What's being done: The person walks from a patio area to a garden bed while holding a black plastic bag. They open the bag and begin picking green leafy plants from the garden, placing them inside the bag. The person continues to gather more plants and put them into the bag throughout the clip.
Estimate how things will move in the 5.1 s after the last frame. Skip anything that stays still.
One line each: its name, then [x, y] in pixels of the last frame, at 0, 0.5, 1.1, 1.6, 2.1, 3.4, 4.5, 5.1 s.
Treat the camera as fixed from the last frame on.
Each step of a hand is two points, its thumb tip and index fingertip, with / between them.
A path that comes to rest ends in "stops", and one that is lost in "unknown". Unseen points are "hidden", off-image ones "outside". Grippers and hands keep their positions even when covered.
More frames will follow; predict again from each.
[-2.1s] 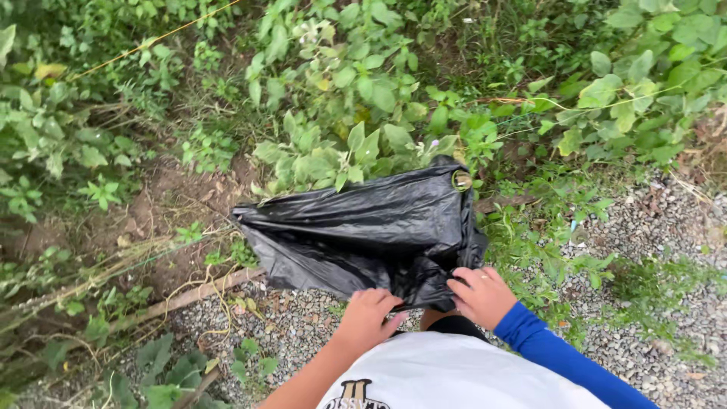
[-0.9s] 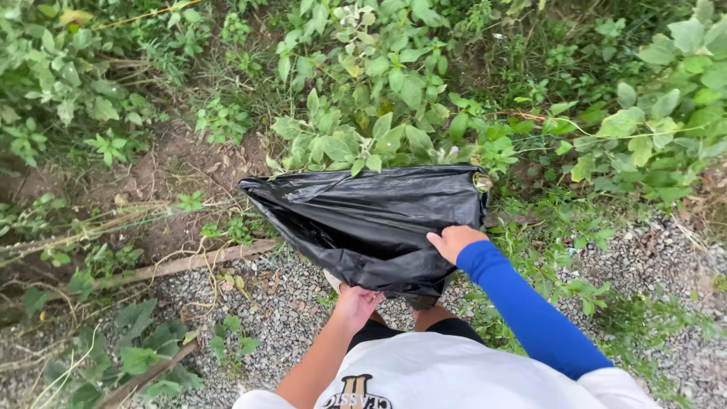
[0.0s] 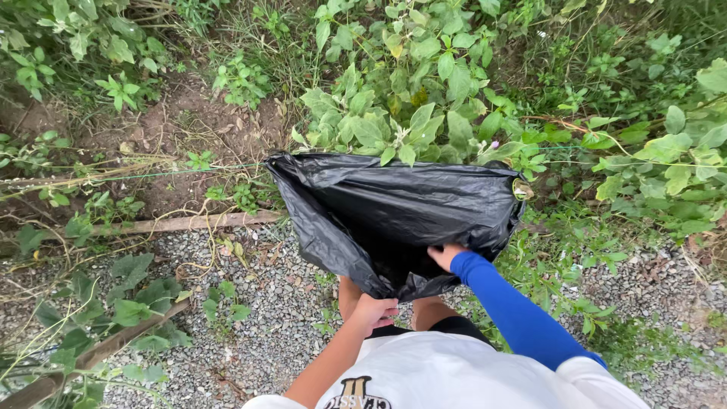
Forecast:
black plastic bag: [395, 218] [406, 220] [410, 203] [423, 198] [436, 228] [428, 242] [409, 266] [390, 253]
left hand: [396, 302]/[393, 298] [397, 300]/[396, 291] [394, 294]/[394, 289] [391, 289]/[389, 286] [487, 177]/[467, 147] [508, 252]/[497, 240] [334, 195]/[335, 190] [305, 191]/[301, 194]
right hand: [426, 249]/[436, 236] [458, 179]/[469, 167] [454, 163]/[462, 159] [471, 145]/[473, 140] [446, 191]/[452, 176] [466, 203]/[467, 196] [436, 262]/[434, 259] [464, 234]/[481, 214]

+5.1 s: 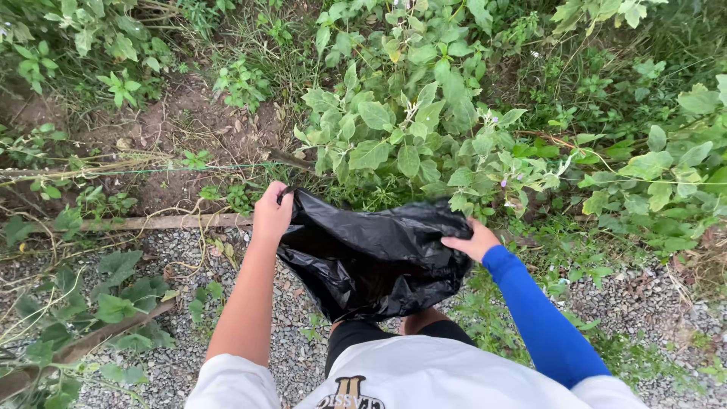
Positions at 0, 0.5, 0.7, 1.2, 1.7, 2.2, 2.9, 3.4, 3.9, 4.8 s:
black plastic bag: [373, 256] [371, 247] [370, 250] [359, 265] [338, 256] [244, 261] [261, 284] [309, 290] [341, 273] [326, 265]
left hand: [290, 191]/[287, 194] [292, 190]/[271, 183] [319, 221]/[291, 181] [325, 236]/[301, 177] [282, 207]/[291, 210] [130, 285]/[141, 284] [182, 345]/[160, 307] [324, 303]/[331, 273] [352, 292]/[360, 263] [321, 297]/[329, 266]
right hand: [445, 239]/[463, 221] [472, 224]/[469, 221] [452, 212]/[449, 207] [433, 217]/[427, 209] [379, 277]/[392, 273] [291, 252]/[300, 208] [350, 244]/[343, 236] [462, 236]/[465, 234] [438, 177]/[441, 174] [423, 163]/[424, 163]

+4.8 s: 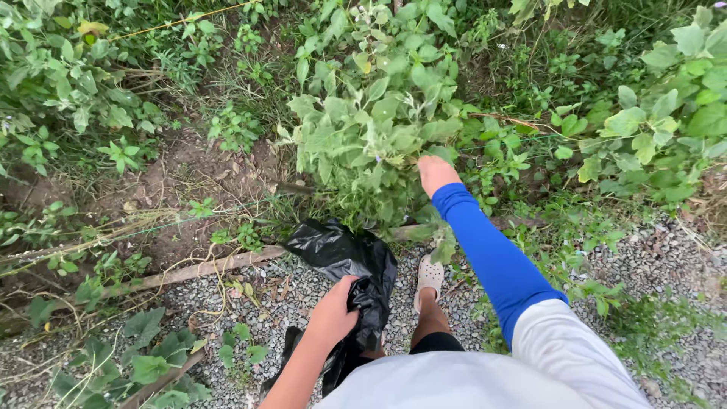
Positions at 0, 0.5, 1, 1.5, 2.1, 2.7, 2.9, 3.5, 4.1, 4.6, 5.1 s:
black plastic bag: [352, 278] [349, 286] [351, 285] [363, 279] [371, 265] [402, 264] [399, 265] [329, 301] [260, 317] [248, 283] [318, 292]
left hand: [354, 310]/[356, 279] [347, 331]/[348, 299] [356, 319]/[355, 288] [369, 307]/[369, 276] [384, 298]/[380, 267] [391, 267]/[382, 241] [376, 249]/[363, 226] [305, 253]/[294, 235] [217, 272]/[219, 255] [111, 289]/[117, 274] [283, 349]/[284, 341]
right hand: [422, 166]/[424, 166] [402, 162]/[401, 152] [449, 199]/[442, 187] [487, 207]/[499, 193] [472, 87]/[460, 96] [529, 169]/[524, 162] [522, 185]/[517, 176] [367, 287]/[387, 257] [309, 290]/[332, 294] [297, 236]/[297, 228] [378, 337]/[383, 320]

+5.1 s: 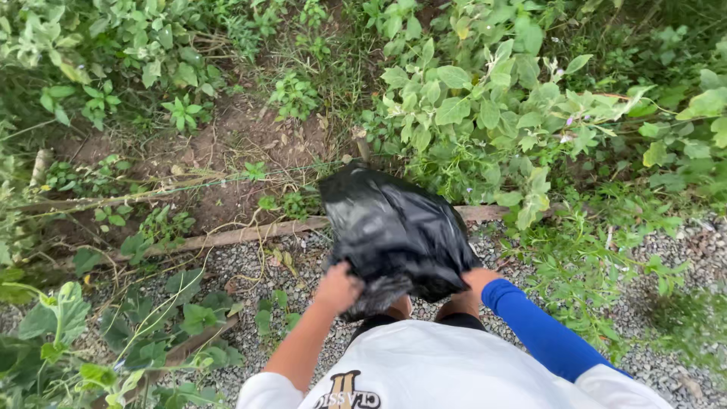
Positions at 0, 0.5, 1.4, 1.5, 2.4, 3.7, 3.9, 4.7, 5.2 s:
black plastic bag: [395, 236] [425, 225] [403, 239] [413, 236] [487, 202] [494, 185] [495, 187] [505, 179] [513, 179]
left hand: [359, 288]/[357, 283] [318, 183]/[325, 180] [334, 219]/[333, 221] [333, 195]/[332, 198] [533, 160]/[524, 159] [555, 133]/[540, 133] [551, 134]/[538, 133] [558, 146]/[549, 145] [571, 133]/[569, 133]
right hand: [457, 282]/[459, 267] [622, 193]/[621, 181] [496, 223]/[499, 216] [518, 216]/[522, 214] [557, 167]/[551, 167] [568, 138]/[575, 131] [568, 136]/[575, 131] [563, 160]/[559, 155] [574, 145]/[566, 143]

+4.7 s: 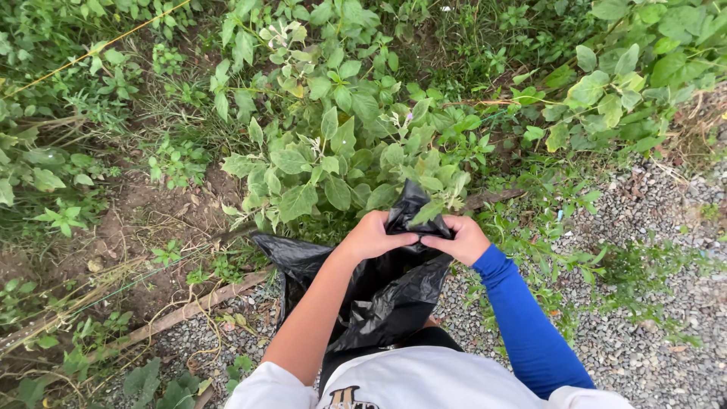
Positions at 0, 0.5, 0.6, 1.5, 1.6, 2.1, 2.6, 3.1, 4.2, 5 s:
left hand: [413, 235]/[410, 227] [420, 222]/[423, 215] [419, 220]/[424, 214] [418, 222]/[422, 216] [418, 222]/[419, 217] [417, 224]/[426, 225] [414, 224]/[422, 228] [414, 224]/[415, 215] [409, 217]/[402, 207] [406, 198]/[399, 188]
right hand: [427, 240]/[425, 230] [433, 223]/[427, 219] [432, 221]/[425, 215] [428, 223]/[422, 214] [425, 227]/[421, 218] [431, 225]/[421, 222] [430, 226]/[420, 225] [424, 225]/[424, 217] [430, 218]/[428, 212] [434, 205]/[443, 200]

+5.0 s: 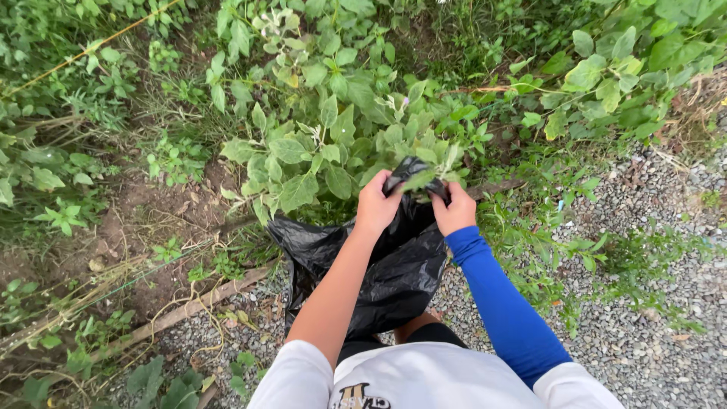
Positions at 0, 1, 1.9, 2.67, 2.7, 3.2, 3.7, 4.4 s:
black plastic bag: [373, 267] [373, 260] [304, 279] [315, 265] [318, 265] [320, 266] [328, 260] [312, 267]
left hand: [404, 187]/[396, 178] [287, 257]/[278, 256] [240, 260]/[243, 257] [225, 232]/[230, 239] [227, 232]/[232, 239] [214, 229]/[218, 239] [215, 228]/[216, 236] [224, 253]/[226, 249]
right hand: [431, 195]/[440, 190] [335, 276]/[339, 273] [226, 215]/[214, 201] [215, 251]/[219, 238] [218, 249]/[223, 235] [234, 249]/[238, 239] [241, 243]/[239, 227] [234, 240]/[238, 236]

